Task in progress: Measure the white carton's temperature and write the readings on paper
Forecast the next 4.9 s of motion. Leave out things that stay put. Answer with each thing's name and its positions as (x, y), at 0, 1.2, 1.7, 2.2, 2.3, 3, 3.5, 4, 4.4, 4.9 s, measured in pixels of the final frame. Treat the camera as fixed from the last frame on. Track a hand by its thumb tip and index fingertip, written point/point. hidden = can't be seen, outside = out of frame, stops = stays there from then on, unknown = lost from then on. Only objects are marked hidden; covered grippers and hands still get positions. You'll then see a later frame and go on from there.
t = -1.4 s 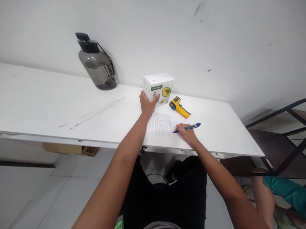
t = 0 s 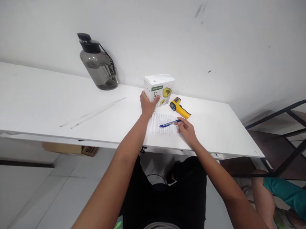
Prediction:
yellow infrared thermometer: (179, 107) (178, 106) (177, 105) (180, 99) (175, 101) (175, 101) (174, 101) (175, 101) (174, 101) (180, 98)
right hand: (178, 124)/(177, 118) (174, 110)/(181, 104) (174, 110)/(179, 107) (175, 108)/(175, 103) (174, 111)/(173, 104) (174, 112)/(172, 103) (174, 112)/(172, 103) (174, 112)/(172, 103) (174, 112)/(172, 103) (175, 108)/(177, 97)

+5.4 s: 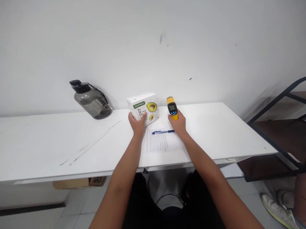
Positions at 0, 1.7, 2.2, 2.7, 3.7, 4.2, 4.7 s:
yellow infrared thermometer: (173, 109) (172, 109) (165, 118) (165, 117) (166, 120) stops
blue pen: (164, 132) (164, 132) (164, 132) (164, 132) (184, 146) (184, 142) (182, 139)
right hand: (170, 115)/(171, 110) (169, 117)/(175, 107) (165, 122)/(167, 117) (167, 121)/(167, 117) (169, 143)/(169, 138) (169, 144)/(170, 144) (169, 143)/(172, 148)

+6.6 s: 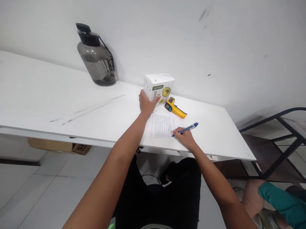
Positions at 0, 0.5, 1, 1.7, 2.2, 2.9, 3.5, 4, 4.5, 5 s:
yellow infrared thermometer: (175, 108) (175, 108) (175, 108) (175, 108) (175, 108) (175, 108) (172, 105) (176, 105) (186, 98) (175, 103)
blue pen: (185, 130) (186, 129) (186, 129) (186, 129) (186, 129) (185, 134) (160, 120) stops
left hand: (160, 97)/(145, 88) (160, 97)/(145, 88) (160, 97)/(145, 88) (160, 97)/(145, 88) (160, 97)/(145, 88) (160, 97)/(145, 88) (158, 96)/(145, 90) (154, 92)/(147, 89) (156, 93)/(150, 91) (158, 95)/(149, 88)
right hand: (173, 131)/(174, 136) (173, 130)/(174, 135) (174, 130)/(175, 135) (174, 130)/(175, 135) (174, 130)/(176, 136) (173, 127)/(171, 126) (172, 110)/(171, 104) (174, 109)/(177, 109) (178, 107)/(179, 102) (172, 114)/(172, 103)

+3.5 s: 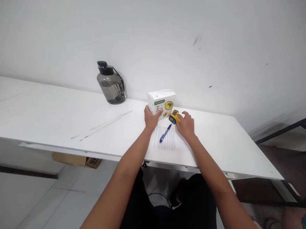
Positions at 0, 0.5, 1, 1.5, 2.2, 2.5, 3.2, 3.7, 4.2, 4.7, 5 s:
yellow infrared thermometer: (176, 118) (181, 117) (189, 111) (179, 117) (178, 117) (178, 117) (178, 117) (178, 117) (178, 116) (178, 116) (190, 111)
right hand: (177, 122)/(176, 116) (179, 121)/(182, 121) (181, 119)/(183, 115) (177, 126)/(176, 116) (176, 126)/(176, 116) (176, 126)/(176, 117) (175, 126)/(176, 117) (175, 125)/(176, 116) (176, 126)/(176, 117) (175, 125)/(177, 116) (183, 117)/(184, 114)

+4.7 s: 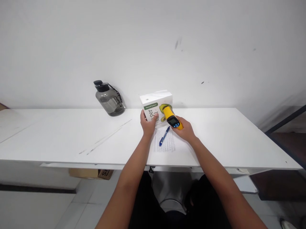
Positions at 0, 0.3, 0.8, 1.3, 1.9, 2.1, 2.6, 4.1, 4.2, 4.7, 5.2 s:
yellow infrared thermometer: (172, 118) (183, 112) (187, 111) (186, 111) (184, 112) (181, 114) (177, 118) (177, 124) stops
blue pen: (164, 136) (164, 136) (164, 136) (164, 136) (164, 136) (164, 136) (164, 136) (178, 127) (185, 138) (188, 142) (187, 142)
left hand: (157, 114)/(147, 109) (155, 113)/(145, 109) (154, 113)/(143, 109) (155, 113)/(143, 109) (155, 113)/(143, 109) (155, 114)/(143, 109) (156, 114)/(145, 110) (160, 116)/(147, 110) (162, 121)/(147, 111) (161, 126)/(148, 115) (161, 126)/(148, 115)
right hand: (172, 127)/(172, 117) (178, 118)/(180, 115) (181, 115)/(183, 115) (180, 116)/(183, 115) (181, 114)/(183, 113) (179, 116)/(182, 114) (176, 123)/(180, 118) (172, 126)/(176, 128) (175, 130)/(177, 135) (174, 143)/(180, 149) (175, 144)/(181, 150)

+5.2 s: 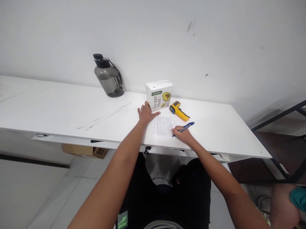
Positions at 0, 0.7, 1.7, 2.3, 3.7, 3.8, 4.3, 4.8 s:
blue pen: (184, 128) (185, 128) (185, 128) (185, 128) (185, 127) (186, 127) (189, 129) (175, 133)
right hand: (172, 129)/(177, 135) (173, 129)/(179, 134) (173, 128)/(180, 133) (173, 129)/(180, 134) (173, 129)/(181, 133) (174, 128)/(180, 133) (179, 121)/(175, 125) (171, 128)/(169, 122)

